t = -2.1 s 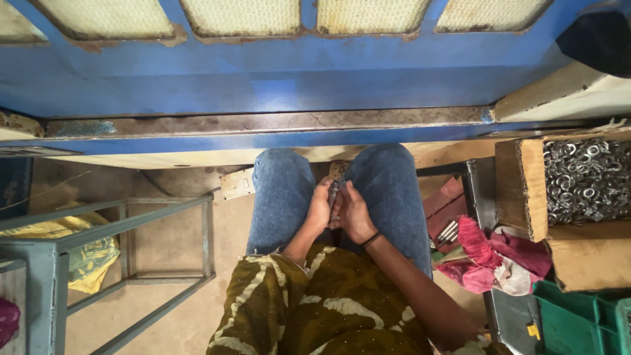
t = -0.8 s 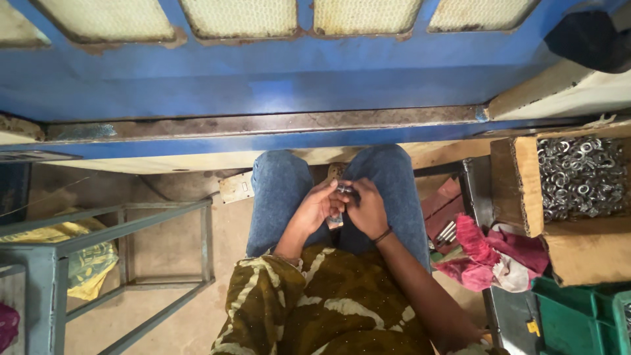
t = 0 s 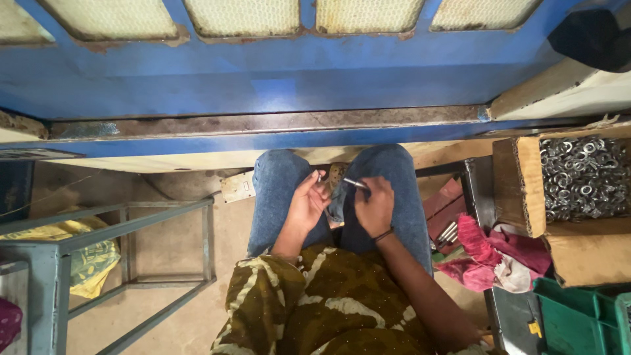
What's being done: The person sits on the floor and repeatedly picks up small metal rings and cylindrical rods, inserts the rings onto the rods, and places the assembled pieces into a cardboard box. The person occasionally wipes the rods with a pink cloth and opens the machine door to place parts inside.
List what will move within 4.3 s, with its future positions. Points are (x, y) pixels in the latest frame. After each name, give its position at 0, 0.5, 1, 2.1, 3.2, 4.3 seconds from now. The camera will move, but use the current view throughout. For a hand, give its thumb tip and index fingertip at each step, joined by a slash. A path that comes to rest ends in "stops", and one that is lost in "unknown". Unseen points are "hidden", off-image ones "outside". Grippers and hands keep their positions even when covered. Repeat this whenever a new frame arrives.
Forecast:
small metal ring: (320, 178) (333, 177) (333, 179) (333, 179) (334, 180) (335, 184)
left hand: (318, 174)/(327, 174) (329, 178)/(335, 168) (330, 179)/(334, 175) (331, 181)/(333, 176) (334, 185)/(337, 182) (330, 177)/(342, 181)
right hand: (361, 188)/(360, 182) (352, 189)/(351, 179) (349, 190)/(349, 178) stops

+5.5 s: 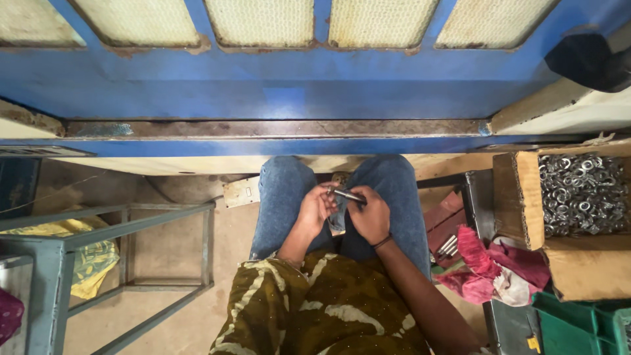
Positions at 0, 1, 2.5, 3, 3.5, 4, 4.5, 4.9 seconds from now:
left hand: (326, 189)/(336, 185) (334, 185)/(337, 184) (335, 188)/(337, 188) (331, 188)/(336, 188) (340, 193)/(340, 192) (331, 185)/(339, 190) (331, 186)/(338, 187) (326, 190)/(334, 187)

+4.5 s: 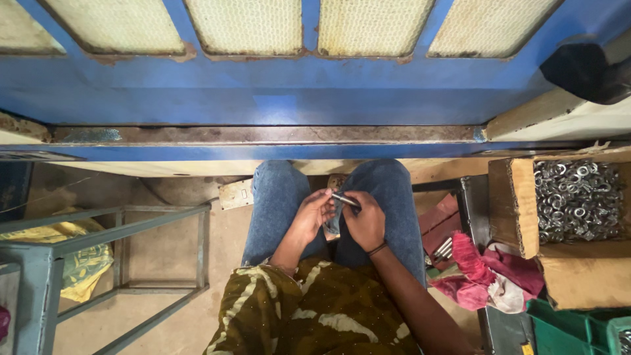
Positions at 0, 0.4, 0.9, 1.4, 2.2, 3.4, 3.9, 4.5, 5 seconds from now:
cylindrical metal rod: (345, 199) (343, 200) (344, 201) (346, 203) (345, 202) (579, 289) (587, 246) (605, 206) (587, 207)
left hand: (328, 191)/(334, 192) (323, 195)/(331, 192) (325, 193)/(331, 193) (319, 191)/(325, 189) (335, 199)/(340, 195) (582, 284)/(588, 277) (616, 225)/(616, 234) (620, 218)/(626, 202) (592, 216)/(594, 199)
right hand: (347, 204)/(347, 193) (346, 205)/(347, 195) (346, 207)/(348, 197) (346, 206)/(350, 200) (344, 206)/(353, 193) outside/(628, 335) outside (575, 220)/(573, 208) (536, 223)/(536, 218)

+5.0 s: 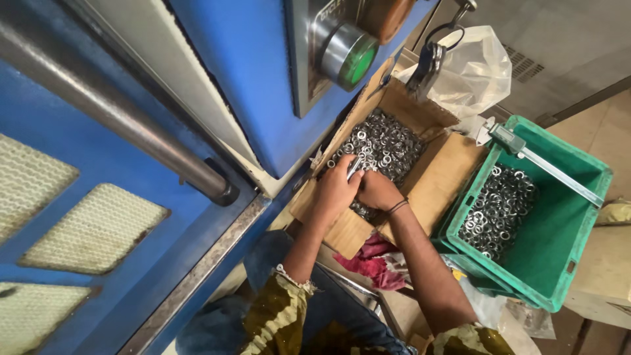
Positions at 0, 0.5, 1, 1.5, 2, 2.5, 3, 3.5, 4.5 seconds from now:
cylindrical metal rod: (354, 168) (351, 168) (351, 168) (345, 163) (345, 163) (346, 164) (347, 167) (344, 176) outside
small metal ring: hidden hidden hidden (364, 164) (366, 162) (366, 164) (371, 163) (368, 159) (202, 324)
left hand: (361, 171)/(353, 157) (361, 171)/(353, 157) (360, 171)/(353, 159) (351, 164)/(347, 155) (351, 165)/(346, 157) (351, 167)/(346, 158) (353, 169)/(347, 160) (352, 176)/(348, 169) (189, 329)/(203, 340)
right hand: (358, 190)/(356, 185) (354, 195)/(356, 185) (356, 193)/(354, 187) (364, 169)/(360, 158) (370, 162)/(366, 154) (369, 164)/(367, 154) (378, 160)/(372, 152) (376, 157)/(373, 152) (231, 298)/(211, 308)

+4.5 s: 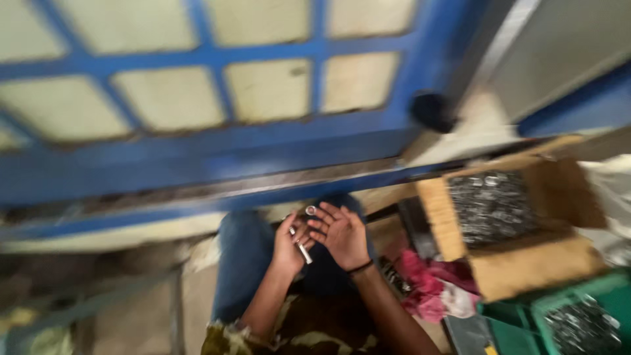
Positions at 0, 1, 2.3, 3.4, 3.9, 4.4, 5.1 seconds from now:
cylindrical metal rod: (301, 247) (281, 251) (373, 215) (446, 202) stops
small metal ring: (311, 210) (289, 226) hidden hidden hidden hidden hidden
left hand: (291, 209)/(295, 224) (261, 227)/(283, 234) (389, 219)/(389, 221) (457, 204)/(460, 198) (452, 204)/(454, 200) stops
right hand: (346, 208)/(323, 205) (317, 218)/(298, 223) (435, 239)/(423, 232) (475, 230)/(474, 232) (487, 221)/(485, 212) (489, 228)/(484, 215) (479, 227)/(480, 214)

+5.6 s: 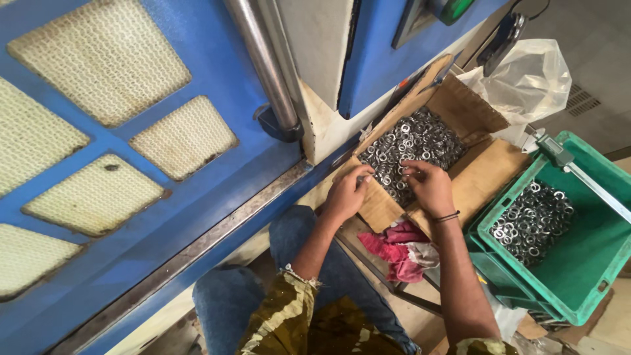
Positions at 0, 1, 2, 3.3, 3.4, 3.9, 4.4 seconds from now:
cylindrical metal rod: (360, 180) (362, 180) (345, 177) (265, 137) (286, 127) (187, 181) outside
small metal ring: (405, 170) (411, 170) (391, 179) (347, 171) (346, 169) (287, 180) (40, 231)
blue sliding machine door with mesh windows: (126, 156) (126, 156) (126, 156) (126, 156) (54, 143) outside outside
left hand: (370, 178)/(371, 170) (371, 178)/(373, 170) (358, 173)/(361, 173) (273, 113)/(272, 94) (267, 81)/(302, 113) (162, 136)/(205, 164) outside
right hand: (409, 178)/(404, 163) (408, 178)/(409, 165) (401, 181)/(397, 172) (357, 178)/(350, 161) (359, 174)/(349, 158) (297, 176)/(289, 163) (71, 195)/(54, 218)

